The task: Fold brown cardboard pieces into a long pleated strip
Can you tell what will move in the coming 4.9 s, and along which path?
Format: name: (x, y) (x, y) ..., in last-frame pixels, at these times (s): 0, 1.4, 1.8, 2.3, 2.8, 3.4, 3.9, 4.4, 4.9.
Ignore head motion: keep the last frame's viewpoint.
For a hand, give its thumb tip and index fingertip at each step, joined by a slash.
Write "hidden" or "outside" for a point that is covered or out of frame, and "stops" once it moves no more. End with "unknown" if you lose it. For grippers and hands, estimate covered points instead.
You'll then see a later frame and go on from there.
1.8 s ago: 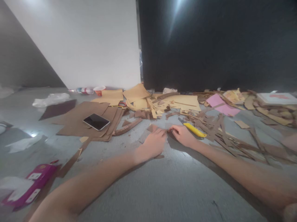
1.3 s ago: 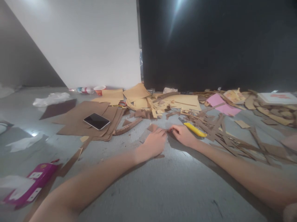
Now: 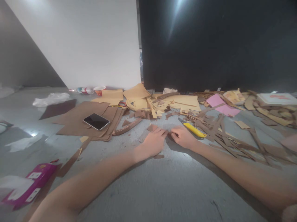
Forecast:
right hand: (172, 133)/(175, 139) (173, 134)/(174, 139) (172, 133)/(170, 138) (170, 133)/(167, 134) (168, 136)/(166, 133) (168, 136)/(166, 136) (168, 132)/(169, 135) (168, 131)/(170, 135) (168, 130)/(170, 132)

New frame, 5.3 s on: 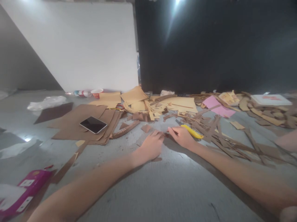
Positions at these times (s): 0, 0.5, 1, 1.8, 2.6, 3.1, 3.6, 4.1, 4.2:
left hand: (160, 144)/(165, 139) (161, 143)/(166, 138) (159, 143)/(164, 138) (161, 134)/(162, 137) (160, 139)/(164, 138) (160, 140)/(165, 137) stops
right hand: (169, 129)/(173, 138) (167, 134)/(174, 141) (167, 131)/(167, 132) (165, 134)/(167, 134) (167, 134)/(167, 137) (166, 133)/(166, 135) stops

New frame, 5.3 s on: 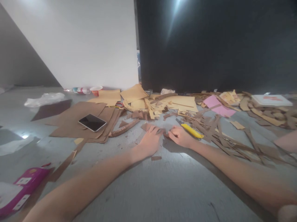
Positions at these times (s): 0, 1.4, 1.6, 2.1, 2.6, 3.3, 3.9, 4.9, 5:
left hand: (158, 140)/(164, 134) (158, 143)/(167, 137) (157, 143)/(167, 137) (158, 142)/(167, 137) (157, 140)/(164, 135) (157, 141)/(164, 137) (157, 141)/(163, 137) (163, 132)/(158, 138) (162, 132)/(159, 138)
right hand: (168, 133)/(177, 139) (167, 127)/(169, 132) (166, 129)/(168, 132) (166, 129)/(168, 133) (165, 131)/(166, 131) (166, 131)/(166, 135) (167, 137)/(170, 138) (165, 131)/(166, 135) (165, 130)/(165, 135)

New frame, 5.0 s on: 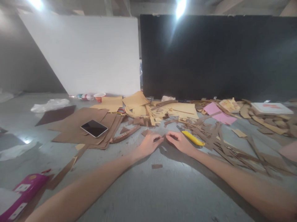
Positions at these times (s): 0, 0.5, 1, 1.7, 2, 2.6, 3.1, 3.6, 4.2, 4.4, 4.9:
left hand: (164, 138)/(160, 145) (164, 141)/(163, 146) (164, 140)/(163, 145) (163, 137)/(160, 145) (163, 137)/(160, 145) (163, 136)/(164, 143) (164, 137)/(162, 145) (164, 138)/(162, 146) (162, 138)/(160, 146) (162, 140)/(160, 146) (160, 132)/(160, 141)
right hand: (166, 137)/(166, 142) (165, 140)/(168, 145) (164, 141)/(169, 146) (167, 138)/(165, 137) (166, 139)/(165, 139) (166, 139)/(162, 142) (166, 138)/(163, 140) (165, 139)/(164, 136) (165, 141)/(164, 138) (165, 141)/(165, 141) (166, 140)/(160, 138)

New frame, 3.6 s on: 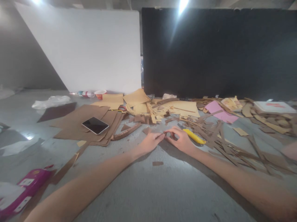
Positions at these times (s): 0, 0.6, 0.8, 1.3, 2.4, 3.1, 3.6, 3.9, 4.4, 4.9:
left hand: (165, 135)/(162, 143) (163, 136)/(161, 143) (163, 137)/(160, 144) (161, 130)/(161, 139) (163, 132)/(161, 141) (166, 138)/(163, 143) (165, 140)/(163, 146) (166, 140)/(160, 145) (166, 140)/(161, 146) (162, 134)/(162, 140)
right hand: (166, 137)/(165, 134) (166, 139)/(164, 136) (166, 139)/(166, 138) (166, 138)/(161, 136) (166, 136)/(167, 142) (167, 136)/(168, 141) (166, 137)/(167, 143) (167, 135)/(168, 139) (168, 135)/(168, 139) (168, 133)/(167, 135)

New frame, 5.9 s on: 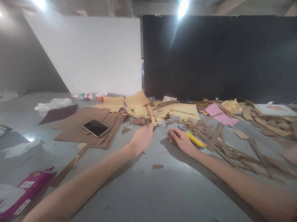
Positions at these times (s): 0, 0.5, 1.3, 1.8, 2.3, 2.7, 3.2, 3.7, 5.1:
long pleated brown cardboard strip: (142, 131) (151, 140) (147, 139) stops
left hand: (151, 133)/(152, 131) (159, 145)/(162, 144) (154, 140)/(161, 138) (154, 140)/(164, 136) (155, 141)/(165, 137) (156, 141)/(166, 138) (162, 141)/(167, 134) (161, 139)/(164, 136) (160, 138)/(165, 134)
right hand: (170, 131)/(169, 137) (171, 129)/(170, 135) (169, 135)/(169, 135) (169, 135)/(168, 135) (169, 136)/(166, 136) stops

